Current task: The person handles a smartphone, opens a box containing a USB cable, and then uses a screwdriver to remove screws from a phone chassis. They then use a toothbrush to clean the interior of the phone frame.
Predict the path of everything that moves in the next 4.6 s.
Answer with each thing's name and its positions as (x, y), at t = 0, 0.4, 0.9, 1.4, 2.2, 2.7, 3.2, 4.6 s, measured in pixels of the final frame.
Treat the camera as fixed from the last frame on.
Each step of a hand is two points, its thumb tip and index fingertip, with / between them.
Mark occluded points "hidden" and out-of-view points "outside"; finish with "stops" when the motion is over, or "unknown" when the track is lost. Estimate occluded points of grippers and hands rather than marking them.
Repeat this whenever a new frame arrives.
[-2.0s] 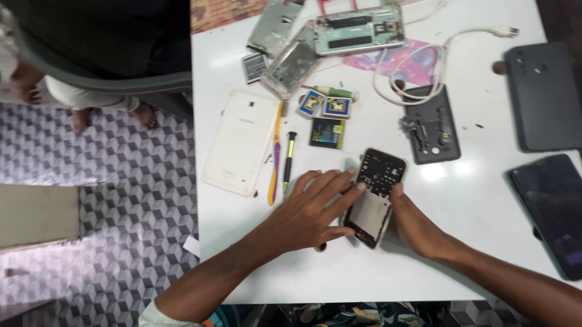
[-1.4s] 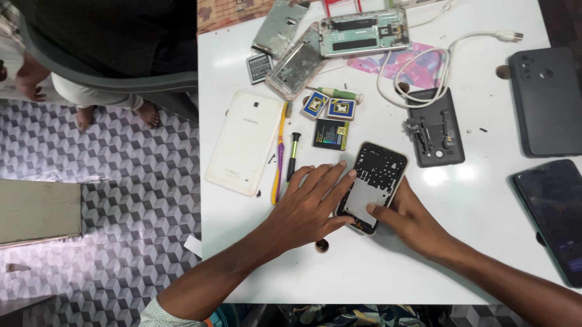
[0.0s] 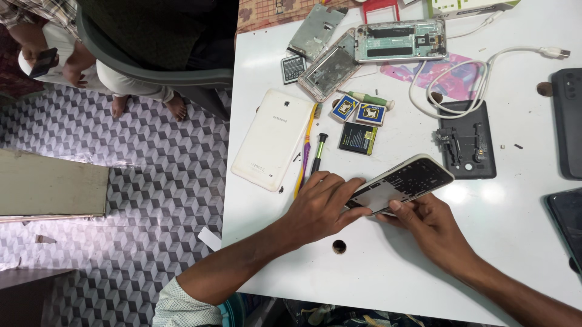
black smartphone chassis without a screen: (397, 187) (393, 182) (394, 187) (395, 187) (392, 185) (390, 185) (383, 181) (382, 176)
left hand: (367, 213)/(359, 182) (362, 200)/(359, 183) (358, 206)/(371, 194) (360, 208)/(372, 198) (361, 204)/(373, 197) (358, 210)/(372, 196) (359, 203)/(362, 186) (357, 199)/(356, 185)
right hand: (397, 205)/(390, 206) (402, 202)/(395, 179) (396, 214)/(389, 205) (398, 210)/(390, 211) (398, 202)/(380, 204) (391, 215)/(384, 202) (388, 225)/(387, 179) (388, 224)/(385, 178)

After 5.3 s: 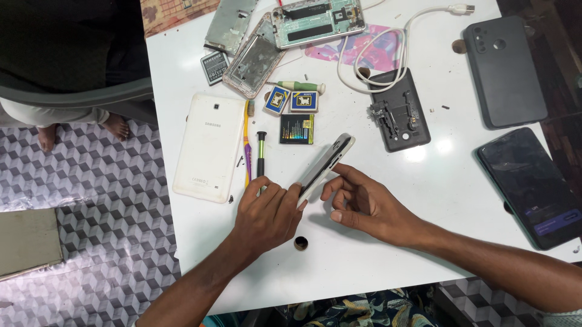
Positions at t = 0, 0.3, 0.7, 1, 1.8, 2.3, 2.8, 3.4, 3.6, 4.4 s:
black smartphone chassis without a screen: (322, 168) (322, 168) (321, 170) (319, 170) (231, 100) (246, 97) (263, 83) (255, 96) stops
white and green USB cable box: hidden hidden hidden outside outside outside outside outside outside (327, 204)
left hand: (300, 199)/(297, 185) (300, 200)/(297, 184) (301, 201)/(298, 184) (299, 199)/(296, 180) (223, 116)/(226, 108) (236, 114)/(224, 96) (239, 110)/(238, 90) (218, 111)/(212, 88) (210, 110)/(206, 89) (309, 213)/(321, 186)
right hand: (335, 216)/(326, 169) (334, 215)/(325, 168) (334, 215)/(326, 166) (335, 215)/(328, 163) (333, 223)/(313, 200) (335, 233)/(318, 216) (439, 26)/outside outside outside (363, 210)/(362, 151)

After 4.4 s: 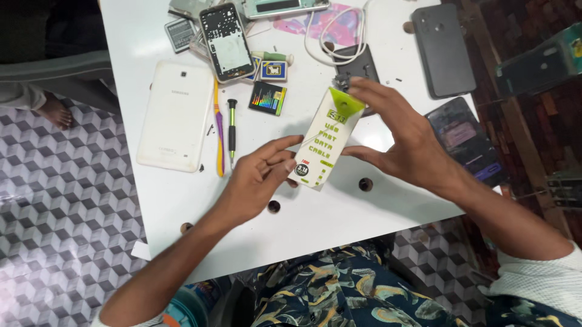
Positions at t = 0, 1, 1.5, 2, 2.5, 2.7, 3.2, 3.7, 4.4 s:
white and green USB cable box: (326, 137) (310, 137) (313, 158) (330, 159) (315, 160) (310, 156) (306, 166) (305, 167) (310, 148)
bundled white USB cable: hidden hidden hidden hidden hidden (303, 175) (326, 204) hidden hidden
left hand: (293, 166)/(302, 141) (299, 181)/(299, 159) (280, 167)/(284, 143) (285, 160)/(295, 147) (281, 172)/(281, 146) (278, 179)/(282, 158) (303, 216)/(304, 193) (306, 224)/(304, 205) (273, 166)/(279, 157)
right hand: (346, 157)/(348, 94) (324, 163)/(315, 135) (319, 192)/(312, 140) (328, 189)/(322, 140) (325, 195)/(314, 148) (329, 187)/(314, 146) (324, 205)/(312, 164) (327, 224)/(310, 169) (320, 188)/(322, 141)

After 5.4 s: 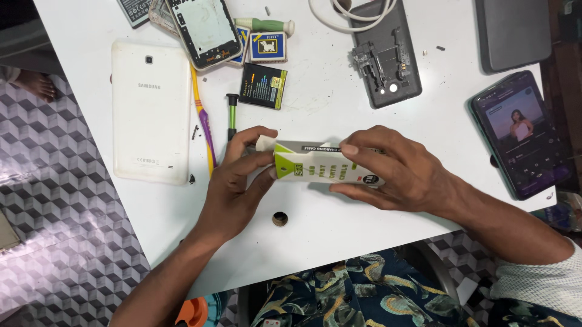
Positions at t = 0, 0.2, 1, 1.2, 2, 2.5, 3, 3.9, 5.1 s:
white and green USB cable box: (327, 164) (328, 167) (326, 168) (331, 158) (342, 141) (347, 141) (354, 136) (343, 152) (323, 153)
bundled white USB cable: hidden hidden (266, 162) (262, 156) (241, 143) (240, 160) (241, 151) (264, 171) hidden
left hand: (277, 174)/(289, 161) (283, 181)/(288, 167) (276, 176)/(275, 162) (248, 161)/(251, 154) (223, 153)/(212, 116) (231, 179)/(207, 149) (243, 186)/(211, 131) (256, 185)/(268, 153) (268, 167)/(264, 146)
right hand: (338, 189)/(348, 147) (339, 191)/(346, 152) (338, 190)/(341, 154) (343, 183)/(350, 139) (348, 167)/(357, 108) (354, 167)/(359, 112) (359, 162)/(360, 111) (350, 179)/(342, 129) (339, 177)/(331, 132)

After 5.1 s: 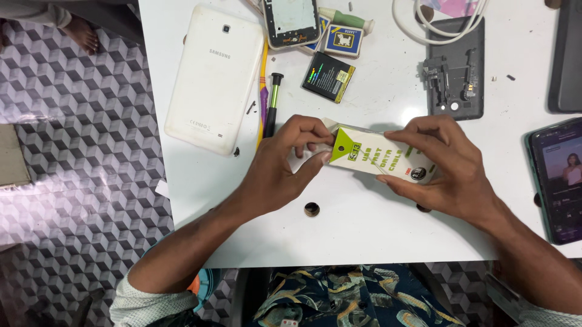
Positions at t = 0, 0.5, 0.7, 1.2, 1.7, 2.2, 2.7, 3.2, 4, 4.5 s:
white and green USB cable box: (382, 155) (382, 157) (381, 152) (376, 157) (377, 155) (379, 152) (380, 153) (371, 161) (377, 157) (378, 155)
left hand: (326, 158)/(327, 137) (329, 159)/(336, 128) (328, 157)/(332, 125) (323, 146)/(327, 127) (323, 146)/(330, 129) (325, 151)/(333, 123) (323, 151)/(332, 127) (323, 148)/(325, 132) (328, 158)/(333, 128) (323, 152)/(333, 130)
right hand: (387, 184)/(392, 138) (387, 185)/(390, 137) (383, 182)/(388, 135) (380, 186)/(387, 142) (376, 183)/(389, 139) (382, 182)/(393, 133) (380, 182)/(393, 134) (373, 189)/(381, 147) (378, 184)/(391, 140) (379, 185)/(390, 140)

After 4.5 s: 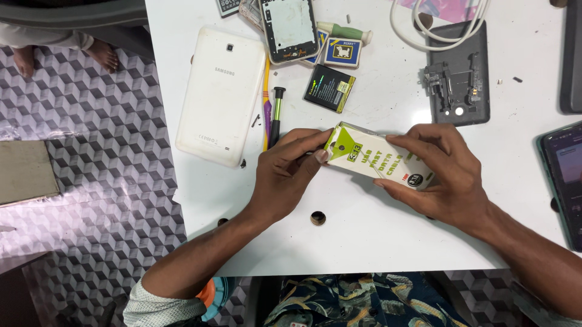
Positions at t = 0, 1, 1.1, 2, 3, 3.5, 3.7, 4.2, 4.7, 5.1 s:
white and green USB cable box: (379, 157) (379, 157) (379, 157) (364, 174) (359, 162) (353, 157) (355, 156) (358, 159) (365, 167) (371, 169)
left hand: (324, 155)/(333, 133) (322, 155)/(332, 133) (324, 156)/(333, 133) (351, 201)/(345, 120) (353, 220)/(348, 138) (346, 214)/(343, 139) (347, 216)/(340, 137) (353, 220)/(330, 149) (365, 234)/(339, 167) (336, 170)/(327, 116)
right hand: (382, 187)/(391, 141) (383, 187)/(391, 141) (382, 187)/(391, 141) (374, 232)/(374, 144) (372, 229)/(379, 130) (375, 216)/(374, 137) (374, 219)/(374, 136) (368, 232)/(373, 139) (373, 222)/(362, 147) (412, 183)/(358, 173)

